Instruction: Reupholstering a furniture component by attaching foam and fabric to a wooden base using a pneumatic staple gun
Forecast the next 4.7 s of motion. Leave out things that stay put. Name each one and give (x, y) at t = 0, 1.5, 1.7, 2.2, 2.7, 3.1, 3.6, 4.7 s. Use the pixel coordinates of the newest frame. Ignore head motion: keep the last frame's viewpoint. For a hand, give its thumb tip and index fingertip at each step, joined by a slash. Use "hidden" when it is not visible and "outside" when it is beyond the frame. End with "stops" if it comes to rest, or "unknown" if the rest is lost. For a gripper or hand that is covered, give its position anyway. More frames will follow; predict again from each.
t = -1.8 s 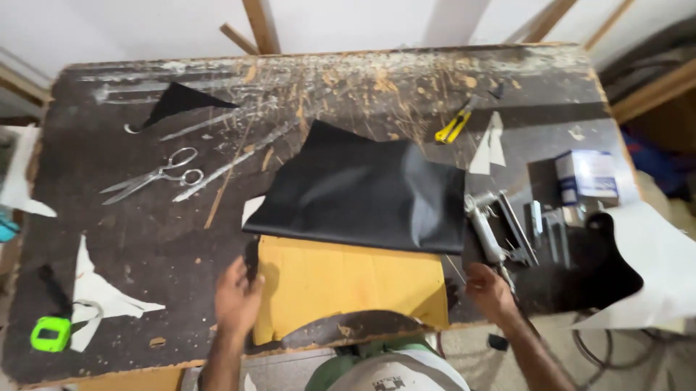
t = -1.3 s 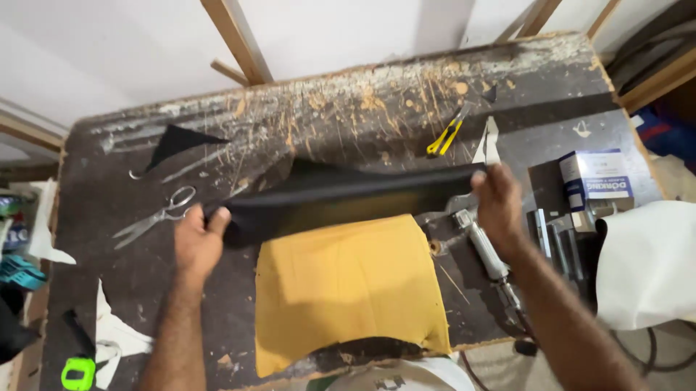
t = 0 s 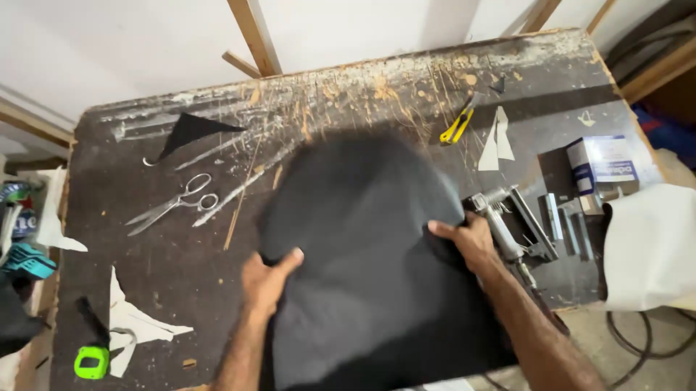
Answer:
black vinyl sheet with white backing: (370, 266) (358, 322) (367, 323) (382, 312) (397, 354) (416, 350) (461, 305) (463, 297)
curved wooden chair panel with yellow foam: (364, 244) (335, 235) (336, 228) (336, 228) (350, 258) (358, 247) (353, 253) (350, 248)
left hand: (306, 253)/(278, 252) (310, 243)/(283, 252) (304, 251)/(277, 256) (307, 259)/(278, 262) (374, 290)/(351, 260) (411, 300)/(389, 258) (394, 317)/(395, 271) (396, 347)/(400, 284)
right hand: (426, 231)/(447, 225) (398, 218)/(415, 216) (408, 230)/(425, 221) (444, 291)/(453, 287) (404, 355)/(405, 365) (395, 354)/(397, 375) (397, 336)/(400, 346) (500, 258)/(520, 228)

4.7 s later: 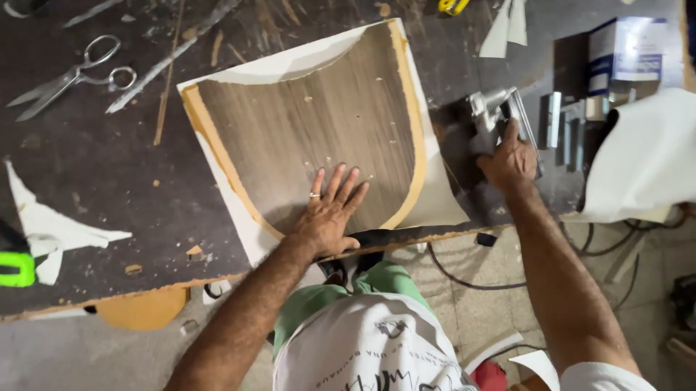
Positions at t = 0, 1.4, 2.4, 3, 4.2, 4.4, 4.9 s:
black vinyl sheet with white backing: (435, 201) (432, 205) (429, 203) (292, 65) (273, 82) (271, 70) (395, 38)
curved wooden chair panel with yellow foam: (310, 141) (305, 151) (298, 151) (315, 136) (327, 120) (336, 101) (359, 85)
grey pneumatic staple gun: (500, 125) (375, 275) (486, 207) (495, 181) stops
left hand: (358, 249)/(367, 185) (331, 242)/(364, 185) (333, 251)/(362, 186) (373, 231)/(370, 179) (373, 29)/(379, 15) (392, 28)/(390, 32) (397, 23)/(386, 36)
right hand: (481, 159)/(511, 125) (368, 298)/(374, 284) (481, 226)/(502, 210) (365, 36)/(370, 15) (387, 29)/(386, 24) (374, 37)/(391, 25) (369, 39)/(392, 59)

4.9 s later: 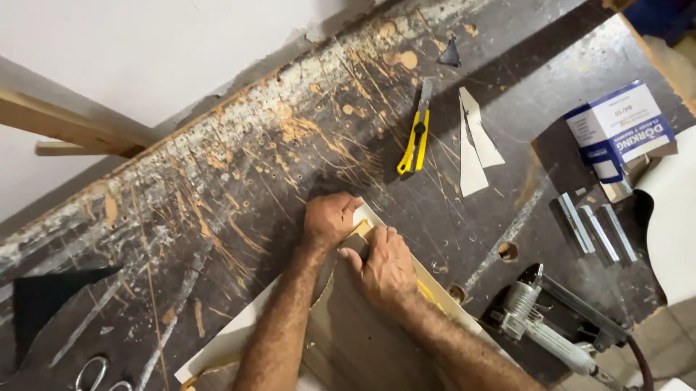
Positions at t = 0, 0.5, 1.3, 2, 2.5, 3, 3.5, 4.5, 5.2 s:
black vinyl sheet with white backing: (364, 217) (373, 219) (380, 229) (378, 243) (369, 258) (367, 272) (389, 274) (384, 260) (375, 251)
curved wooden chair panel with yellow foam: (353, 342) (357, 326) (353, 327) (360, 313) stops
grey pneumatic staple gun: (549, 323) (549, 323) (549, 323) (549, 323) (549, 323) (549, 323) (567, 343) (426, 252) (427, 252)
left hand: (359, 197)/(354, 208) (365, 196)/(352, 210) (368, 200)/(364, 211) (367, 220)/(371, 218) (375, 210)/(377, 218) (369, 216)/(372, 232) (369, 222)/(364, 241) (366, 223)/(374, 235) (362, 222)/(369, 228)
right hand: (340, 249)/(372, 241) (349, 248)/(373, 242) (380, 236)/(389, 224) (385, 228)/(381, 234) (383, 226)/(379, 228) (389, 251)/(370, 240) (566, 389)/(572, 326) (449, 242)/(428, 261) (446, 236)/(429, 260)

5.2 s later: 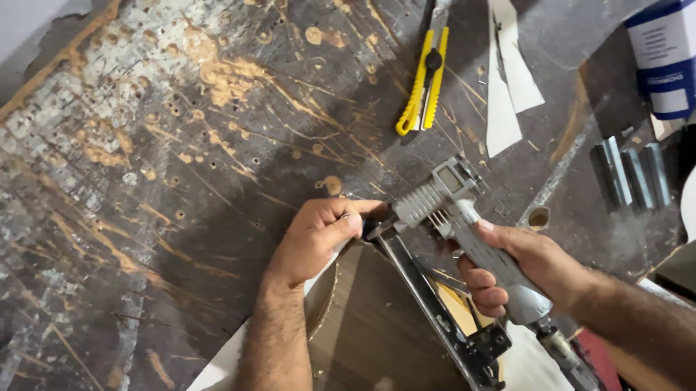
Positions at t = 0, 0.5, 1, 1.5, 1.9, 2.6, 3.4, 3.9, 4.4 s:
black vinyl sheet with white backing: (370, 230) (380, 240) outside (251, 328) (248, 335) (251, 338) (248, 353) (265, 318) (276, 304)
curved wooden chair panel with yellow foam: (375, 342) (375, 342) outside outside outside outside outside stops
grey pneumatic staple gun: (457, 250) (491, 215) stops
left hand: (363, 221)/(373, 227) (363, 213)/(363, 232) (185, 374)/(162, 378) outside outside outside outside outside outside
right hand: (483, 228)/(459, 259) (567, 222)/(565, 209) outside outside outside outside outside (202, 386)/(190, 387) outside

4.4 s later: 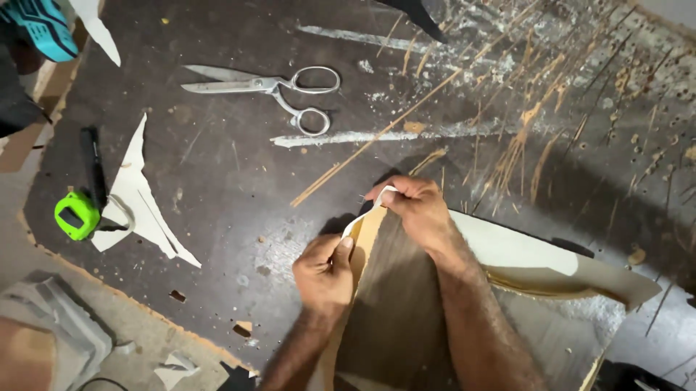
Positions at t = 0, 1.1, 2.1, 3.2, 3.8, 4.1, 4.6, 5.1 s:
black vinyl sheet with white backing: (511, 250) (490, 252) (505, 261) (467, 229) (478, 257) stops
curved wooden chair panel with yellow foam: (457, 337) (457, 337) (433, 366) (428, 361) (442, 371) (442, 373) (440, 377) (447, 383)
grey pneumatic staple gun: (652, 380) (652, 380) (652, 380) outside (370, 234) (376, 225) (356, 237) (399, 254)
left hand: (346, 236)/(349, 242) (343, 227)/(345, 245) (382, 254)/(368, 234) (397, 229)/(391, 213) (403, 227)/(398, 223) (403, 227)/(398, 224) (404, 227)/(384, 225) (409, 230)/(379, 222)
right hand: (382, 194)/(369, 193) (376, 197)/(372, 210) (410, 196)/(408, 182) outside (395, 249)/(399, 250) (393, 241)/(404, 235) (373, 260)/(388, 257) (430, 297)/(433, 280)

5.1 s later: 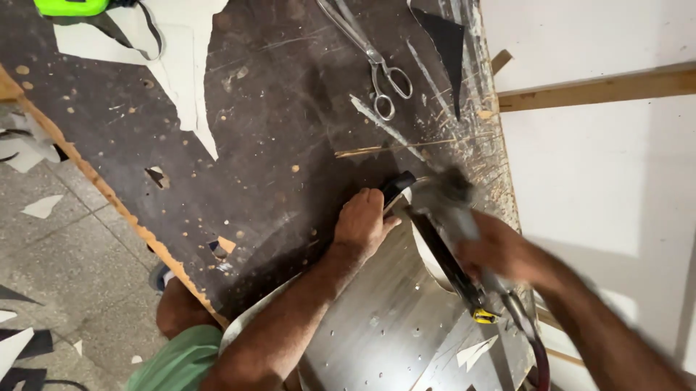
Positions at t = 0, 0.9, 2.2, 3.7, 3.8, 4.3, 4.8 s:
black vinyl sheet with white backing: (426, 255) (429, 246) (420, 244) (457, 287) (456, 287) (459, 288) (460, 294)
curved wooden chair panel with yellow foam: (391, 331) (396, 329) (424, 343) (423, 350) (426, 347) stops
grey pneumatic staple gun: (451, 228) outside outside outside outside outside outside
left hand: (394, 221)/(377, 207) (385, 219)/(377, 206) (414, 377)/(418, 338) outside/(409, 357) outside/(412, 358) outside/(418, 365) outside/(418, 367)
right hand: (460, 258)/(453, 251) outside (363, 389)/outside outside outside outside outside

